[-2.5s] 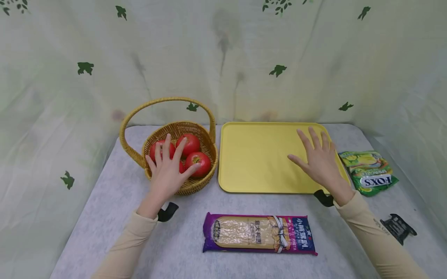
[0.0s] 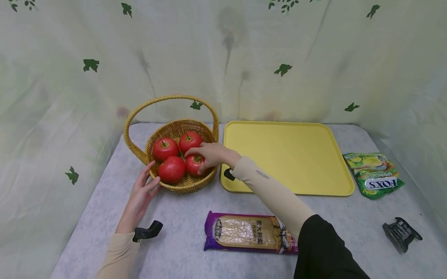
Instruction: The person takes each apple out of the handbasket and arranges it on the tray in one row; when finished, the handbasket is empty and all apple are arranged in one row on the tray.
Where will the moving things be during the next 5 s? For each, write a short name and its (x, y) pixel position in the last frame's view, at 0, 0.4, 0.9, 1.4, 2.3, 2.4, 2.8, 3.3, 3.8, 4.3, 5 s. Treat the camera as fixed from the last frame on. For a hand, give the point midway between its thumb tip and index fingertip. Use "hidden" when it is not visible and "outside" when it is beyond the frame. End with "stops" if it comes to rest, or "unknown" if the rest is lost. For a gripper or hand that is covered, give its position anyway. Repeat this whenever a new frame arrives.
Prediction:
red apple: (198, 164) (199, 154) (237, 145) (245, 150) stops
red apple: (172, 170) (172, 170) (172, 170) (172, 170) (172, 170) (172, 170) (172, 170) (172, 170) (172, 171) (180, 164) (233, 139)
right hand: (186, 164) (189, 152) (227, 142) (235, 146) (233, 136) (227, 136) (194, 146) (164, 160) (159, 167) (171, 162) (228, 137)

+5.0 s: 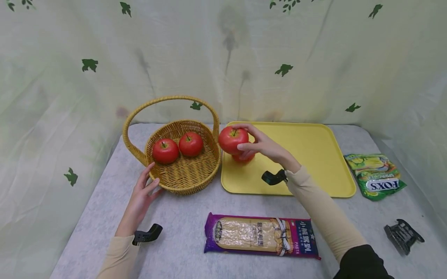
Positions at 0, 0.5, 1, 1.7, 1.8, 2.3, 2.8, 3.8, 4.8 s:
red apple: (233, 140) (269, 145) (272, 155) stops
red apple: (191, 144) (191, 144) (191, 144) (191, 144) (191, 144) (191, 144) (191, 144) (190, 145) (223, 147)
right hand: (229, 138) (264, 142) (267, 151) (263, 139) (254, 139) (197, 142) (180, 135) (178, 141) (214, 141)

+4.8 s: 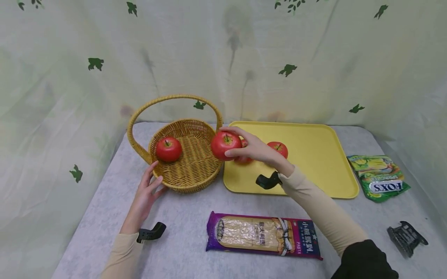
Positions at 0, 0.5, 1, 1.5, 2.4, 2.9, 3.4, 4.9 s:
red apple: (226, 146) (301, 144) (312, 156) (306, 157) stops
right hand: (217, 140) (294, 138) (304, 150) (300, 150) (243, 150) (182, 152) (163, 146) (165, 146)

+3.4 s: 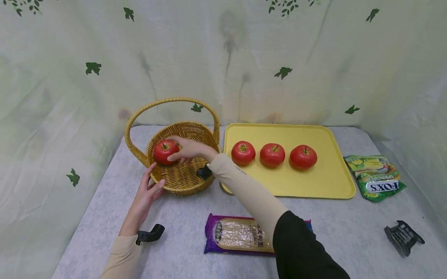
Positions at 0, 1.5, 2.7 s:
red apple: (166, 153) (174, 151) (317, 146)
right hand: (161, 149) (163, 148) (308, 142)

